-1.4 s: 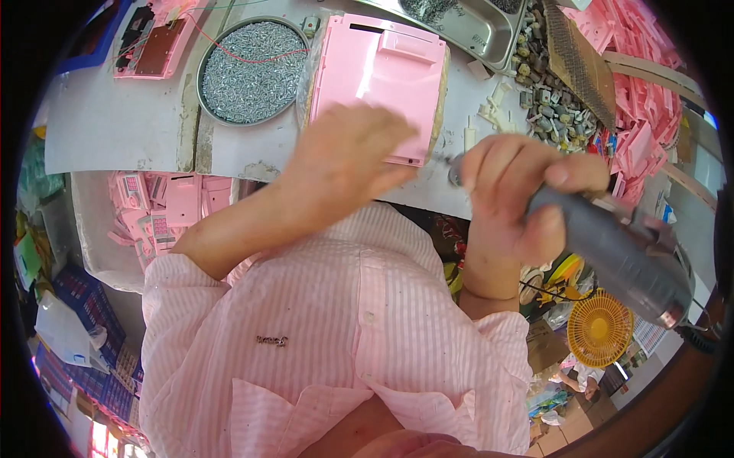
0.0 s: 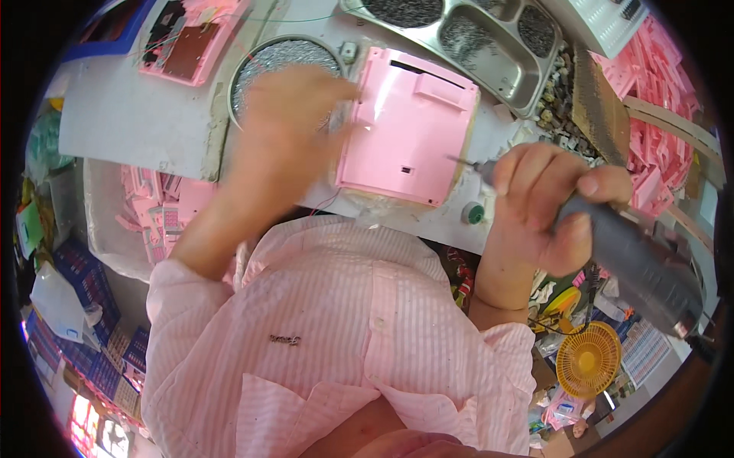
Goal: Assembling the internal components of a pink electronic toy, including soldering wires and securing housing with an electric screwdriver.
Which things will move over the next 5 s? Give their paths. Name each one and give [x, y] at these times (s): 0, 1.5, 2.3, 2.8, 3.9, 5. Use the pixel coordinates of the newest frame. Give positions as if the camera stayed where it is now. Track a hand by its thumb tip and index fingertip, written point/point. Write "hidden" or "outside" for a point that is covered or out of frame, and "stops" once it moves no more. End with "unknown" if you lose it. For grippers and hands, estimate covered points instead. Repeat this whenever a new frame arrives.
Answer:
gray electric screwdriver: [614, 246] [564, 49] [594, 139] [534, 121] [583, 234] [653, 347]
closed pink toy housing: [406, 126] [406, 126] [406, 126] [406, 126] [406, 126] [445, 146]
left hand: [351, 129]/[352, 108] [300, 122]/[294, 113] [358, 117]/[348, 109] [302, 120]/[296, 116] [352, 176]/[344, 169] [459, 116]/[476, 78]
right hand: [588, 226]/[597, 176] outside [416, 77]/[403, 14] [333, 86]/[369, 66] [398, 267]/[405, 169] [623, 449]/[653, 413]

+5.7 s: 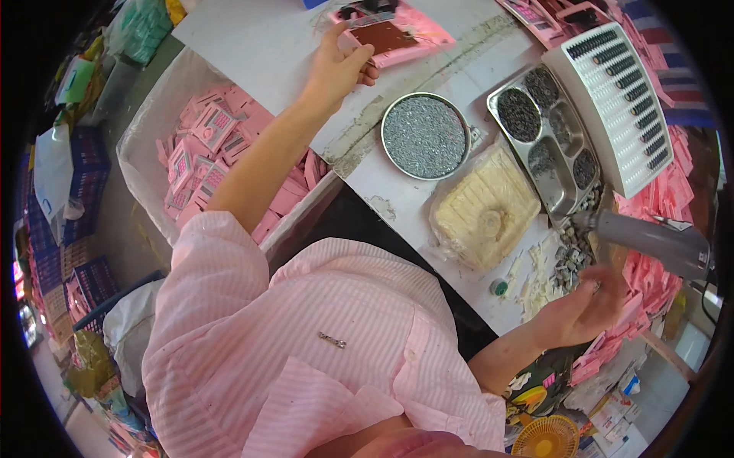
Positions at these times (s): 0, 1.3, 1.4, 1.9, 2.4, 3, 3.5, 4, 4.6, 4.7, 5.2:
open pink housing with circuit board: [390, 32] [495, 206] [494, 204] [497, 205] [498, 203] [502, 201] [500, 207] [501, 207] [503, 206] [502, 206] [498, 211]
left hand: [374, 53]/[347, 29] [462, 253]/[483, 252] [466, 257]/[483, 257] [441, 256]/[456, 252] [434, 219]/[446, 215] [427, 235]/[436, 226] [434, 231]/[436, 224] [434, 231]/[441, 225] [434, 223]/[440, 218] [433, 223]/[438, 219] [429, 226]/[440, 223]
right hand: [586, 282]/[610, 262] [487, 265]/[497, 269] [490, 264]/[500, 266] [476, 266]/[480, 246] [468, 260]/[474, 236] [435, 233]/[449, 224] [627, 125]/[630, 121] [670, 143]/[670, 139] [484, 249]/[493, 242] [484, 250]/[492, 245] [540, 256]/[548, 254]

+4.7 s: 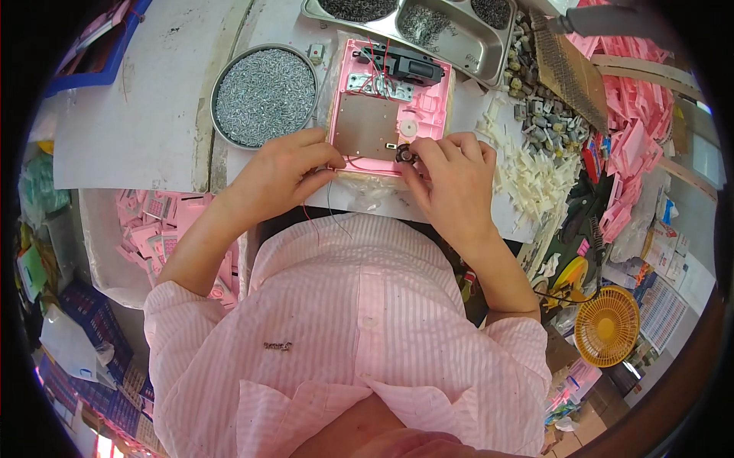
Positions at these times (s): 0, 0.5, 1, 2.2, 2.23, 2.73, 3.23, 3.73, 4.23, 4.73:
open pink housing with circuit board: [391, 109] [392, 115] [406, 117] [406, 117] [406, 117] [397, 120] [390, 119] [398, 118] stops
white plastic latch: hidden hidden [548, 110] [445, 191] [447, 191] [434, 137] [413, 133] [424, 138] stops
small metal spring: hidden hidden hidden [423, 191] [424, 193] [411, 134] hidden hidden hidden [403, 134]
small gray motor: hidden hidden hidden hidden hidden hidden hidden [517, 118] [518, 158] [556, 175]
left hand: [332, 176]/[334, 167] [331, 181]/[338, 171] [461, 65]/[459, 52] [411, 186]/[417, 191] [412, 187]/[418, 193] [381, 171]/[388, 146] [379, 168]/[412, 137] [384, 168]/[415, 138] [512, 148]/[500, 151] [536, 58]/[524, 47]
right hand: [414, 164]/[418, 154] [494, 129]/[504, 122] [533, 104]/[537, 94] [440, 204]/[445, 176] [445, 204]/[448, 173] [443, 152]/[446, 134] [422, 150]/[432, 136] [516, 120]/[527, 114] [507, 174]/[526, 151] [543, 183]/[563, 162]

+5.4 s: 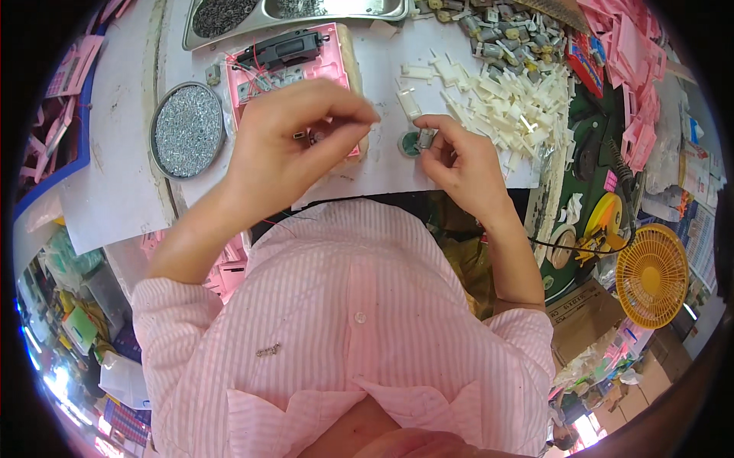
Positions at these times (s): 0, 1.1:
small gray motor: [425, 139] [369, 158]
left hand: [358, 131]/[365, 117] [344, 179]/[341, 147]
right hand: [427, 156]/[420, 127] [370, 176]/[368, 127]

